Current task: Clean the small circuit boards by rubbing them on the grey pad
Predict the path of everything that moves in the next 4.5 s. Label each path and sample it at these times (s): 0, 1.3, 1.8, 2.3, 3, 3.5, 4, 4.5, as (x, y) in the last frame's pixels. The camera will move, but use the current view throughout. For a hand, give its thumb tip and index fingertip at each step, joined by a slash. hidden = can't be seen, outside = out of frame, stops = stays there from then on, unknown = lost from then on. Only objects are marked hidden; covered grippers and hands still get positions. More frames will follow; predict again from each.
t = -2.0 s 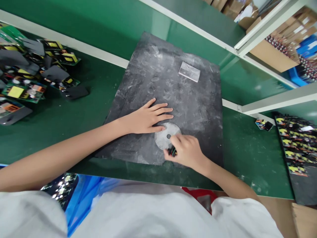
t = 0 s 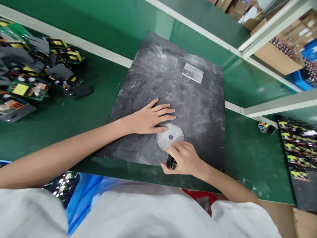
small green circuit board: (171, 162) (170, 165) (172, 162) (171, 163) (171, 162) (169, 166) (171, 160) (178, 142)
round grey pad with center hole: (170, 137) (170, 137) (170, 137) (170, 137) (170, 137) (171, 130) (170, 134) (168, 136)
right hand: (164, 161)/(170, 156) (163, 163)/(169, 158) (163, 163)/(170, 157) (163, 163)/(169, 156) (164, 164)/(169, 159) (165, 159)/(171, 156) (168, 152)/(174, 150) (171, 145)/(177, 144)

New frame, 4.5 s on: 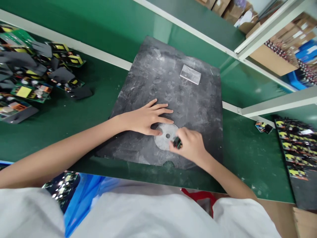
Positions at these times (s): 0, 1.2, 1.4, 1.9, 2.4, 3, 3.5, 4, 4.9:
small green circuit board: (177, 142) (176, 143) (171, 158) (173, 150) (173, 151) (169, 161) (177, 142) (171, 155) (170, 160)
right hand: (170, 145)/(177, 144) (168, 147)/(175, 146) (167, 150)/(173, 148) (168, 148)/(174, 145) (168, 148)/(174, 145) (167, 153)/(172, 148) (171, 144)/(176, 141) (167, 150)/(172, 145) (163, 157)/(170, 152)

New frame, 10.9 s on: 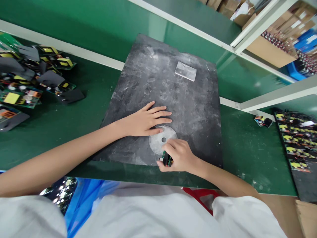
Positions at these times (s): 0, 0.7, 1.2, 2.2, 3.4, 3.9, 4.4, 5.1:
small green circuit board: (167, 159) (167, 159) (167, 158) (171, 147) (166, 160) (167, 160) (162, 177) (172, 153)
right hand: (159, 159)/(165, 154) (159, 161)/(165, 154) (159, 159)/(165, 155) (162, 150)/(169, 147) (160, 160)/(165, 155) (160, 160)/(166, 156) (154, 179)/(158, 170) (163, 155)/(169, 152)

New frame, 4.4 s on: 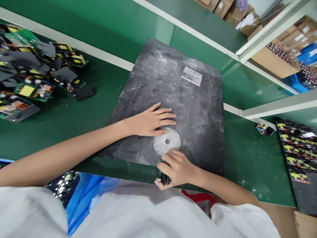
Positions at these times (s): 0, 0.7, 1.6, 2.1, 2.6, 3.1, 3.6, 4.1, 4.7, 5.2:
small green circuit board: (164, 178) (176, 154) (176, 143) (178, 140) (171, 154) (176, 144) (169, 160) (173, 151) stops
round grey pad with center hole: (167, 141) (168, 137) (168, 138) (168, 136) (167, 148) stops
right hand: (157, 179)/(161, 171) (167, 156)/(173, 153) (170, 143)/(176, 141) (171, 143)/(178, 142) (167, 149)/(173, 145) (170, 144)/(176, 143) (166, 153)/(172, 151) (168, 148)/(175, 147) (166, 151)/(172, 148) (166, 151)/(172, 148)

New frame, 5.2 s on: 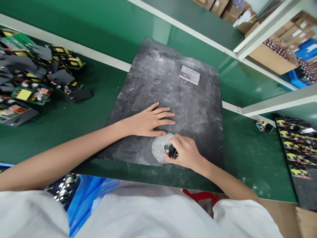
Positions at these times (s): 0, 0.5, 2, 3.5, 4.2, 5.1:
small green circuit board: (172, 151) (173, 151) (173, 151) (174, 150) (173, 149) (169, 159)

